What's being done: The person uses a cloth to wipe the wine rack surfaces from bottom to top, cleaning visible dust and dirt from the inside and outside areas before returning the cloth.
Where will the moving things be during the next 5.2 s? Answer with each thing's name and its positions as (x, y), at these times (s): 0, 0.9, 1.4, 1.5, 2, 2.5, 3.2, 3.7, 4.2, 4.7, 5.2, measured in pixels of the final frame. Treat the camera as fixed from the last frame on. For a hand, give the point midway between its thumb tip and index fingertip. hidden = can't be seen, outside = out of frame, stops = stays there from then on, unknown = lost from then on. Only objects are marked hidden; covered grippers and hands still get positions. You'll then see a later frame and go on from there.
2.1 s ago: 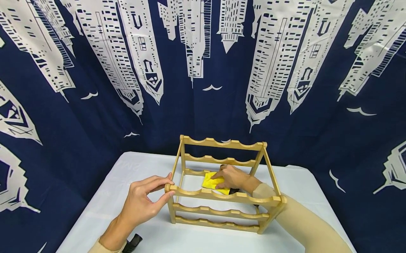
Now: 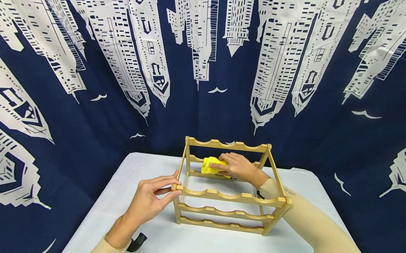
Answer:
yellow cleaning cloth: (214, 167) (237, 168) (252, 171) (249, 171) (232, 171) (218, 161) (222, 152) (236, 156) (249, 165) (258, 179) (279, 190)
left hand: (185, 188) (185, 189) (185, 189) (185, 189) (185, 189) (185, 188) (185, 188) (184, 188) (185, 188) (184, 185) (198, 190)
right hand: (219, 171) (241, 170) (257, 174) (254, 175) (239, 174) (223, 164) (228, 152) (240, 156) (255, 165) (263, 178) (285, 186)

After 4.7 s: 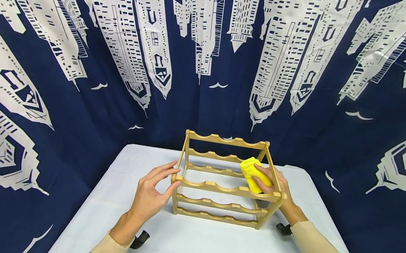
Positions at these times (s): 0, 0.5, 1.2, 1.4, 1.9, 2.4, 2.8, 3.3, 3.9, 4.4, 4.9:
wooden wine rack: (225, 179) (225, 179) (225, 179) (226, 180) (222, 180) (214, 179) (207, 176) stops
yellow cleaning cloth: (255, 174) (274, 185) (285, 194) (287, 195) (289, 198) (286, 200) (280, 201) (268, 204) (247, 219) (234, 219) (229, 231)
left hand: (184, 177) (199, 181) (282, 196) (286, 196) (281, 198) (263, 198) (243, 196) (228, 195) (229, 200) stops
right hand: (260, 173) (281, 181) (290, 189) (291, 190) (295, 192) (294, 194) (288, 195) (275, 195) (251, 210) (236, 212) (229, 227)

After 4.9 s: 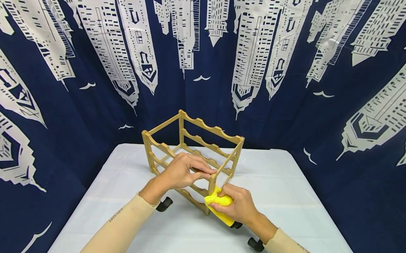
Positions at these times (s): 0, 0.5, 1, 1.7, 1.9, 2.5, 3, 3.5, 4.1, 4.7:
wooden wine rack: (193, 160) (194, 161) (193, 160) (193, 161) (193, 162) (192, 162) (193, 162) (194, 163) (207, 165) (211, 165)
yellow cleaning cloth: (220, 206) (217, 216) (216, 206) (221, 190) (222, 191) (236, 191) (242, 190) (252, 190) (258, 193) (247, 202)
left hand: (217, 176) (218, 176) (217, 175) (217, 175) (218, 175) (219, 175) (222, 178) (218, 180) (210, 185) (200, 182)
right hand: (220, 202) (217, 214) (217, 206) (224, 185) (225, 186) (240, 183) (246, 181) (256, 181) (260, 184) (250, 195)

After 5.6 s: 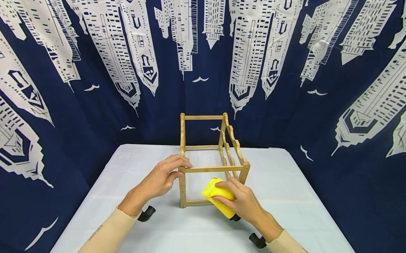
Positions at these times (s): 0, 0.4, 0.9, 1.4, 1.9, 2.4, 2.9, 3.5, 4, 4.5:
yellow cleaning cloth: (219, 196) (206, 195) (198, 190) (189, 193) (191, 205) (190, 201) (189, 191) (193, 207) (206, 205) (211, 204)
right hand: (219, 193) (208, 192) (202, 183) (192, 186) (193, 200) (193, 195) (192, 185) (194, 204) (207, 202) (214, 202)

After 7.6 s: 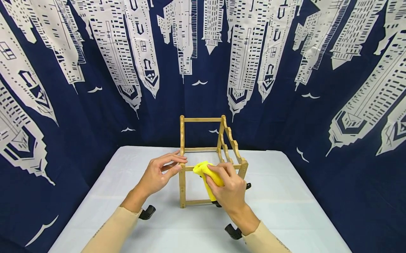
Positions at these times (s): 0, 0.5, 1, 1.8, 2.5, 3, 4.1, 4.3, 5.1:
yellow cleaning cloth: (209, 177) (240, 176) (222, 177) (201, 177) (235, 177) (241, 178) (263, 174) stops
left hand: (188, 165) (188, 166) (189, 168) (188, 168) (188, 167) (188, 167) (215, 166) (227, 166) (245, 165)
right hand: (212, 171) (242, 169) (225, 170) (205, 172) (238, 170) (244, 169) (269, 164) (267, 165) (265, 166)

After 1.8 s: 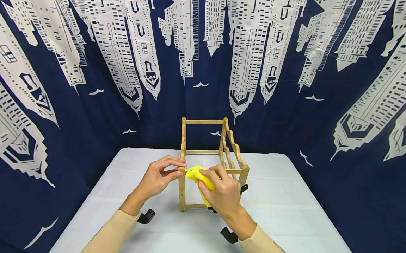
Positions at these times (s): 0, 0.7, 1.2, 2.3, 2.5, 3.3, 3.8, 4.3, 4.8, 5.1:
wooden wine rack: (208, 164) (209, 164) (208, 163) (208, 163) (208, 163) (207, 162) (202, 162) (196, 162) stops
yellow cleaning cloth: (201, 181) (236, 182) (242, 182) (265, 179) (263, 179) (262, 180) (260, 185) (250, 191) (236, 190) (233, 194)
left hand: (188, 171) (188, 171) (188, 171) (215, 170) (228, 170) (246, 168) (237, 170) (225, 170) stops
right hand: (205, 175) (239, 174) (245, 173) (270, 169) (269, 169) (267, 170) (265, 174) (251, 181) (236, 180) (233, 187)

